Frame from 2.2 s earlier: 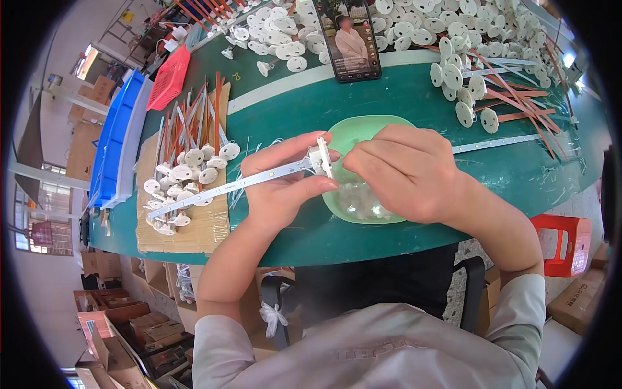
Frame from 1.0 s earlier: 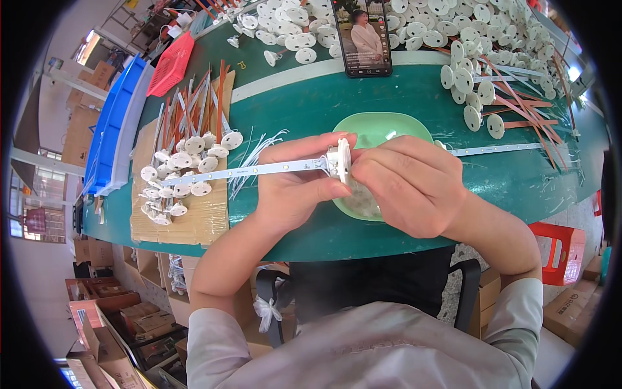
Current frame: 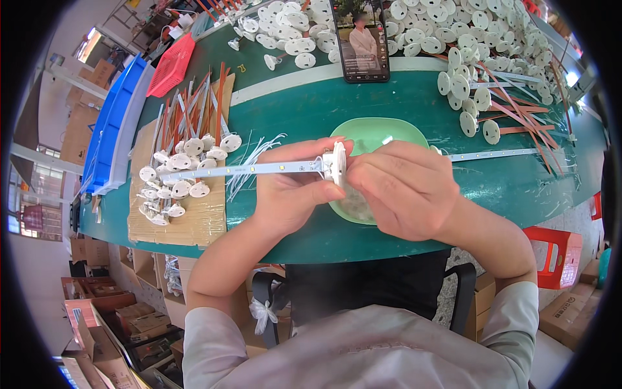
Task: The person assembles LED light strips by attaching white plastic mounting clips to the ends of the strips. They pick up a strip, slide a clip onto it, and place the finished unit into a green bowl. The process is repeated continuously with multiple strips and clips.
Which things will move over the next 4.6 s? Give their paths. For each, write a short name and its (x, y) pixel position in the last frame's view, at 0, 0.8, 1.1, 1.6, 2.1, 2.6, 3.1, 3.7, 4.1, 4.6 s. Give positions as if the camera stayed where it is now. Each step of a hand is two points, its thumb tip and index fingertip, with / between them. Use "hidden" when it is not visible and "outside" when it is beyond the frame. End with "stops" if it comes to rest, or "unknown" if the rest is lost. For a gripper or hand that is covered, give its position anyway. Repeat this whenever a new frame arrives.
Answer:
LED strip with white round cap: (255, 169) (253, 157) (242, 155) (149, 136) hidden hidden hidden hidden hidden hidden
LED strip with white round cap: (488, 155) (488, 155) (488, 155) (488, 155) (488, 155) (488, 155) (488, 155) (468, 181) (354, 192) (255, 108)
left hand: (337, 199)/(334, 135) (326, 158)/(333, 132) (334, 162)/(328, 125) (167, 166)/(158, 137) (285, 141)/(273, 124) (302, 124)/(292, 129) (313, 132)/(307, 137) (311, 126)/(304, 133) (327, 161)/(334, 145) (339, 189)/(347, 155)
right hand: (366, 180)/(361, 168) (351, 159)/(350, 154) (352, 157)/(346, 149) (347, 189)/(338, 187) (353, 189)/(388, 200) (360, 235)/(406, 200) (433, 134)/(466, 134) (447, 171)/(464, 163) (374, 187)/(363, 161) (355, 174)/(333, 156)

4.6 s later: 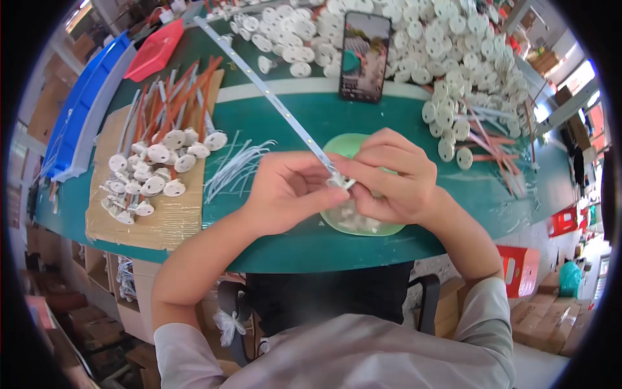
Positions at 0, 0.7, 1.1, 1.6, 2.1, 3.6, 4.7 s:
LED strip with white round cap: (277, 105) (251, 108) (254, 113) (261, 113) (276, 115) (230, 104) (259, 174)
left hand: (337, 198)/(348, 167) (321, 160)/(320, 129) (325, 166)/(324, 135) (329, 173)/(327, 143) (340, 218)/(348, 179) (335, 203)/(342, 167) (327, 204)/(325, 139)
right hand: (352, 185)/(344, 166) (350, 184)/(352, 165) (356, 196)/(348, 191) (357, 184)/(353, 179) (356, 156)/(348, 151) (353, 162)/(351, 156) (356, 179)/(360, 171)

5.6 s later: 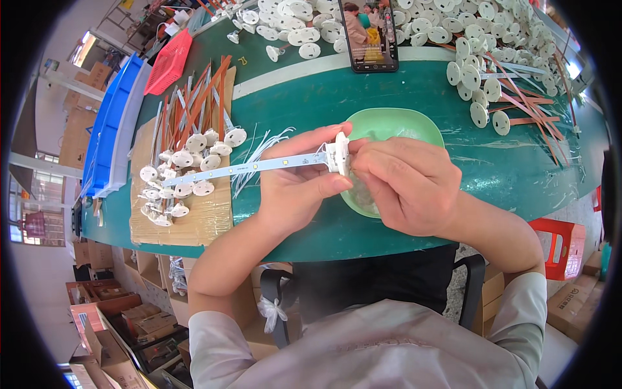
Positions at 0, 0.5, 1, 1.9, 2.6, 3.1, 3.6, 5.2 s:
LED strip with white round cap: (255, 166) (250, 159) (155, 130) hidden hidden hidden hidden hidden
LED strip with white round cap: hidden hidden hidden (513, 85) (426, 69) (296, 78) (303, 74) (326, 63)
left hand: (343, 192)/(335, 124) (343, 178)/(329, 114) (150, 115)/(146, 104) (350, 127)/(342, 115) (365, 155)/(368, 106) (345, 133)/(353, 135) (355, 170)/(358, 129) (351, 179)/(365, 127)
right hand: (365, 171)/(361, 161) (359, 166)/(356, 155) (360, 154)/(366, 153) (512, 84)/(516, 79) (412, 103)/(404, 99) (357, 159)/(350, 162) (363, 168)/(372, 143) (380, 169)/(374, 153)

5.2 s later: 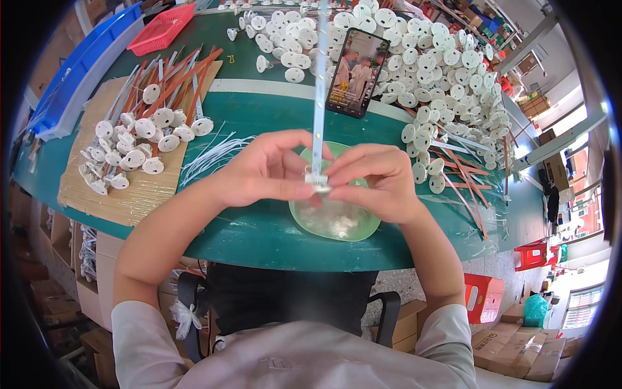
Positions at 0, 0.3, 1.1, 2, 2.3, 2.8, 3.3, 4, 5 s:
LED strip with white round cap: (321, 92) (327, 93) (280, 80) (280, 90) (273, 86) (271, 84) (255, 85) (253, 84) (218, 136)
left hand: (310, 193)/(329, 155) (308, 200)/(330, 159) (310, 168)/(314, 140) (315, 205)/(332, 165) (318, 192)/(326, 159) (314, 185)/(327, 153) (316, 182)/(328, 154) (314, 179)/(324, 151) (301, 171)/(309, 127)
right hand: (332, 192)/(332, 177) (332, 173)/(334, 163) (329, 175)/(329, 170) (336, 156)/(333, 156) (334, 156)/(333, 149) (334, 161)/(333, 150) (338, 153)/(338, 149) (334, 156)/(332, 149) (335, 178)/(338, 168)

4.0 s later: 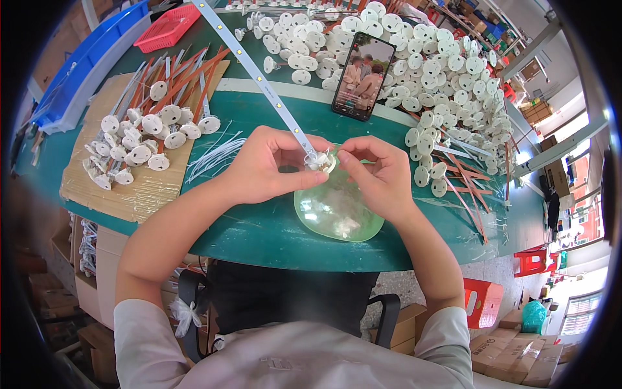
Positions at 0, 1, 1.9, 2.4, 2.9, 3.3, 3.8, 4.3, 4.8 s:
LED strip with white round cap: (262, 84) (228, 134) (237, 141) (244, 146) (253, 144) (256, 121) (273, 103) (302, 112) (306, 115)
left hand: (321, 179)/(331, 152) (309, 171)/(317, 128) (311, 182)/(321, 137) (310, 194)/(325, 145) (309, 194)/(317, 149) (323, 194)/(324, 121) (319, 192)/(328, 117) (315, 197)/(338, 134) (315, 197)/(334, 132)
right hand: (341, 157)/(338, 150) (341, 179)/(345, 169) (339, 188)/(343, 167) (335, 187)/(342, 174) (331, 184)/(333, 178) (335, 179)/(333, 175) (335, 177)/(335, 163) (332, 188)/(332, 180) (363, 140)/(359, 131)

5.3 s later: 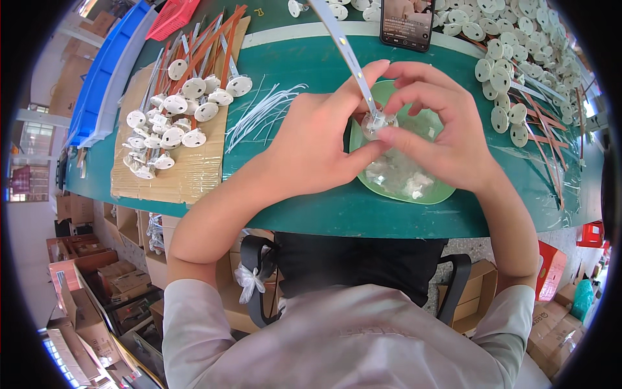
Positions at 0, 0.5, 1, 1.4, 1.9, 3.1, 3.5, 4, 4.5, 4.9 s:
LED strip with white round cap: (345, 49) (412, 65) (395, 56) (273, 1) (168, 55) hidden hidden hidden hidden hidden
LED strip with white round cap: hidden hidden hidden hidden hidden (558, 161) (558, 161) (549, 145) (476, 110) outside
left hand: (374, 145)/(385, 65) (382, 153)/(402, 86) (390, 155)/(410, 91) (325, 53)/(285, 2) (174, 52)/(146, 40) (220, 48)/(198, 48) (357, 85)/(358, 48) (378, 127)/(401, 99) (392, 165)/(413, 101) (339, 88)/(378, 63)
right hand: (386, 133)/(396, 113) (386, 137)/(395, 132) (408, 108)/(403, 114) (416, 92)/(416, 93) outside outside (499, 272)/(502, 263) (546, 148)/(545, 138) (477, 118)/(470, 105) (401, 114)/(416, 103)

